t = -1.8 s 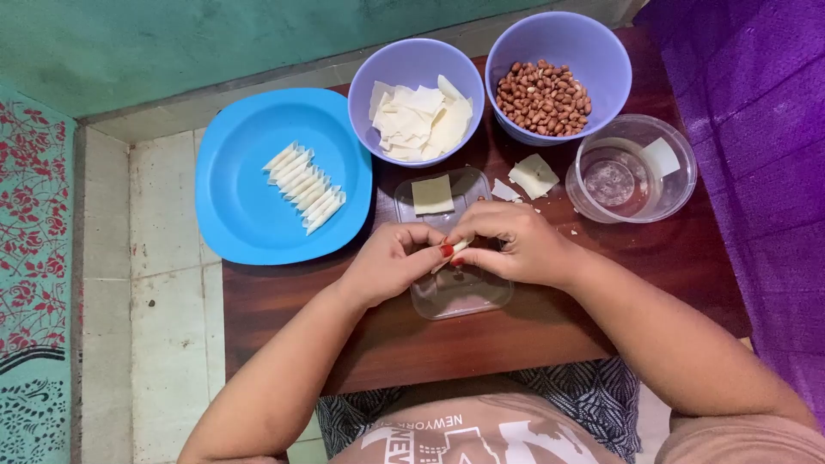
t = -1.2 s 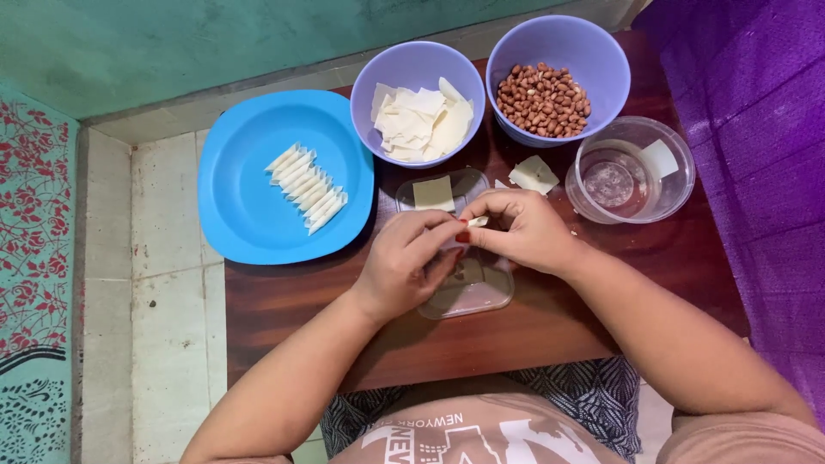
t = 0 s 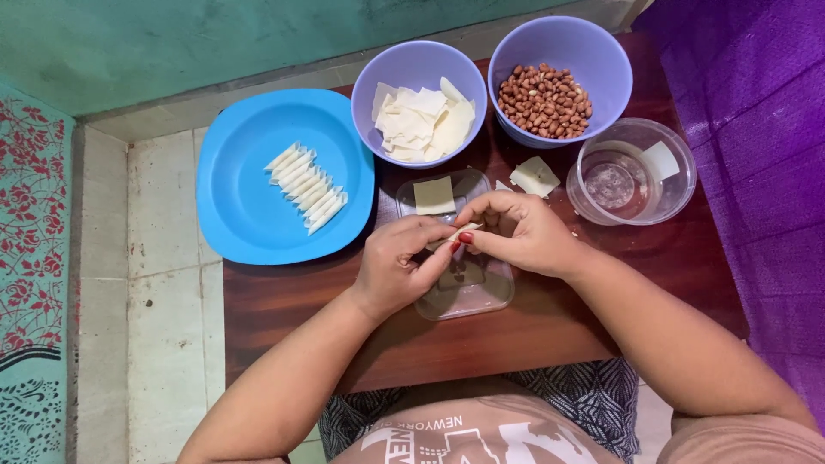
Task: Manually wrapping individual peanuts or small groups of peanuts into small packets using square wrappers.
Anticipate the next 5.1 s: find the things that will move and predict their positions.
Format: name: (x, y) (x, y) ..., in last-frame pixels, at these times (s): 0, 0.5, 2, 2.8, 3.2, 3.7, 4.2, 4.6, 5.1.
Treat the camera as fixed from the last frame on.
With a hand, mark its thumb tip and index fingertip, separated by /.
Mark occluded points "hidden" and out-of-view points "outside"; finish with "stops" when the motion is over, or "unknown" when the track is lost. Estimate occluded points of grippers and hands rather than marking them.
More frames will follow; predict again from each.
small rolled white wrapper packet: (460, 232) (459, 232) (458, 231) (457, 235) (321, 180) (269, 145) (281, 149) stops
left hand: (456, 242)/(460, 231) (454, 241)/(455, 235) (457, 245)/(460, 226) (456, 239)/(454, 231) (319, 184)/(322, 179) (261, 156)/(263, 150) (265, 153)/(270, 154) (267, 156)/(270, 154) (271, 157)/(272, 154)

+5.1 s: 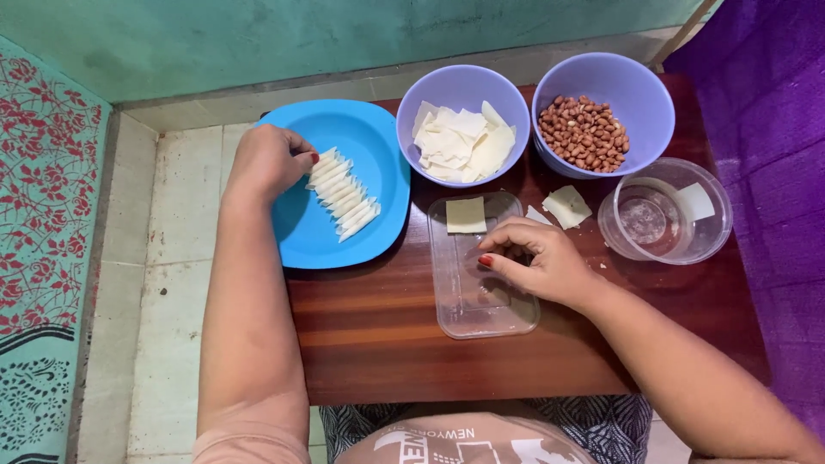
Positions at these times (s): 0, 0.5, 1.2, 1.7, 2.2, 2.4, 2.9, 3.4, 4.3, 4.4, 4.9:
white square wrapper: hidden hidden hidden hidden hidden hidden hidden hidden (444, 105) (450, 132) (425, 113)
left hand: (307, 160)/(309, 157) (304, 156)/(309, 157) (304, 156)/(308, 156) (303, 156)/(307, 158) (304, 153)/(306, 151) (329, 132)/(330, 123) (407, 97)/(413, 75) (412, 91)/(419, 75) (422, 108)/(422, 105) (422, 132)/(423, 121) (416, 125)/(431, 116)
right hand: (487, 259)/(485, 253) (487, 254)/(487, 256) (486, 254)/(486, 256) (487, 253)/(487, 255) (488, 253)/(486, 255) (485, 254)/(484, 254) (489, 255)/(487, 253) (487, 259)/(485, 255) (491, 253)/(489, 252) (492, 252)/(490, 248) (493, 243)/(491, 243)

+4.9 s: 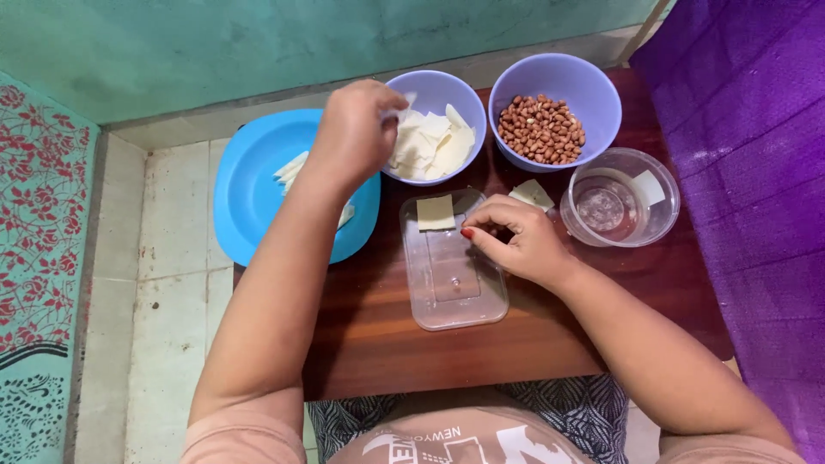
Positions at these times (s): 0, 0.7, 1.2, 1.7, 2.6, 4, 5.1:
white square wrapper: (398, 110) (434, 112) (438, 160) (456, 270) (459, 266) stops
left hand: (391, 122)/(405, 112) (417, 108)/(424, 105) (426, 162)/(444, 159) (435, 262)/(448, 266) (445, 280)/(446, 273) (456, 289)/(454, 271) (453, 278)/(452, 271)
right hand: (468, 231)/(466, 231) (470, 242)/(468, 239) (476, 224)/(471, 224) (487, 218)/(479, 213) (490, 254)/(480, 266) (620, 182)/(613, 161) (536, 128)/(528, 117)

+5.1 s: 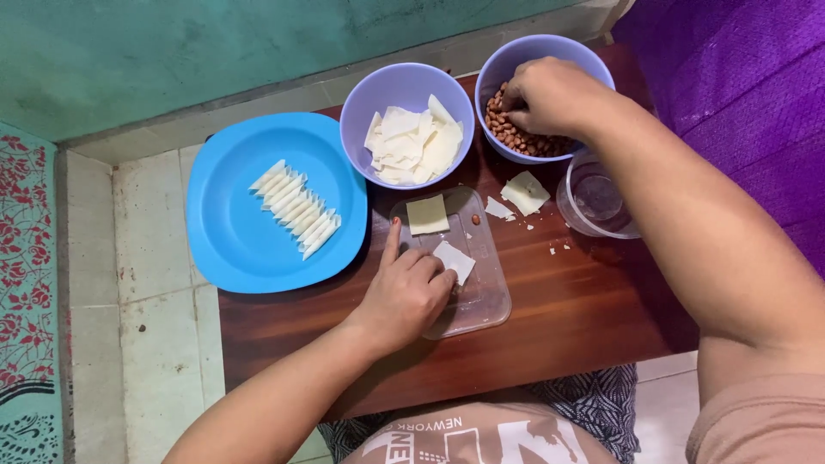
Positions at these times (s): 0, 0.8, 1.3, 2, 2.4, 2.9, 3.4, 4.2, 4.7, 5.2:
small pinch of peanuts: (507, 108) (456, 267) (455, 272) hidden hidden hidden hidden hidden hidden hidden
left hand: (450, 281)/(449, 274) (452, 272)/(446, 273) (449, 275)/(447, 270) (453, 271)/(447, 272) (453, 267)/(450, 266) (458, 273)/(447, 267) (454, 268)/(446, 267) (449, 256)/(444, 260) (451, 256)/(447, 260) (450, 251)/(446, 252)
right hand: (522, 115)/(512, 104) (468, 270)/(473, 263) (474, 272)/(464, 266) (468, 271)/(466, 264) (466, 271)/(468, 265) (475, 256)/(470, 258) (478, 262)/(467, 255) (469, 272)/(468, 261) (469, 265)/(466, 255) (471, 266)/(466, 250)

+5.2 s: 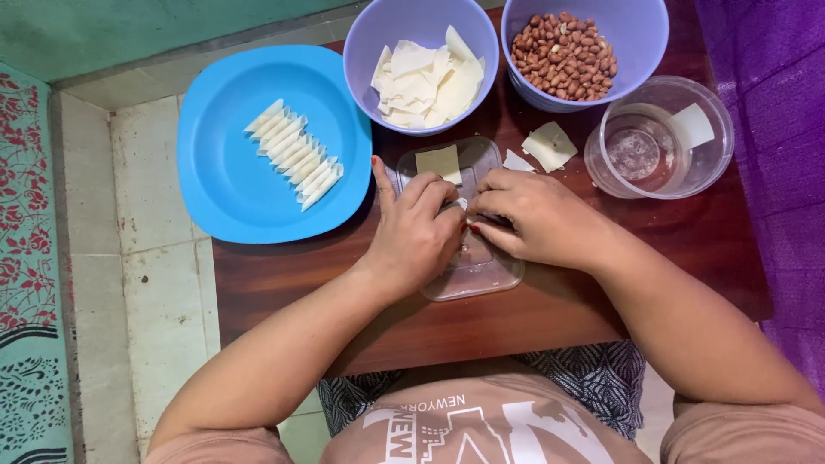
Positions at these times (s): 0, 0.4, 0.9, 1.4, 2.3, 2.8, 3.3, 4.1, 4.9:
white square wrapper: (463, 211) (463, 214) (463, 214) (463, 215) (462, 214) (461, 216) (468, 227) (469, 229) (443, 225)
left hand: (461, 211)/(457, 212) (460, 221)/(460, 218) (460, 220)/(457, 216) (462, 218)/(457, 211) (461, 214)/(456, 211) (462, 218)/(456, 207) (466, 224)/(466, 219) (471, 234)/(476, 228) (451, 230)/(450, 187)
right hand: (483, 228)/(479, 211) (483, 224)/(482, 216) (482, 225)/(484, 217) (480, 225)/(488, 216) (476, 219)/(481, 215) (475, 217)/(481, 213) (484, 229)/(477, 214) (491, 241)/(467, 234) (473, 222)/(462, 217)

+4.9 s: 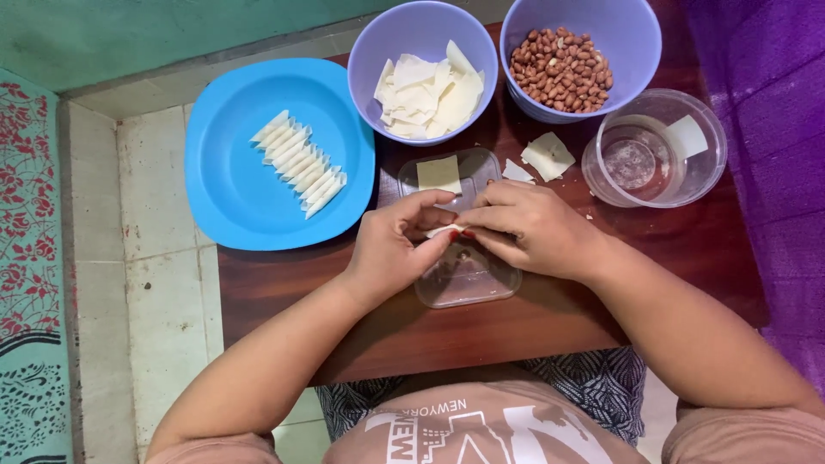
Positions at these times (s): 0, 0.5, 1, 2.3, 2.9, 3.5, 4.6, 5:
white square wrapper: (445, 231) (447, 230) (305, 131) (275, 116) (274, 116) hidden (258, 129) (258, 129)
left hand: (452, 235)/(451, 193) (450, 236)/(464, 205) (286, 138)/(302, 126) (259, 120)/(270, 109) (253, 117)/(266, 105) (355, 105)/(359, 87) (416, 81)/(417, 82) (413, 97)/(410, 96)

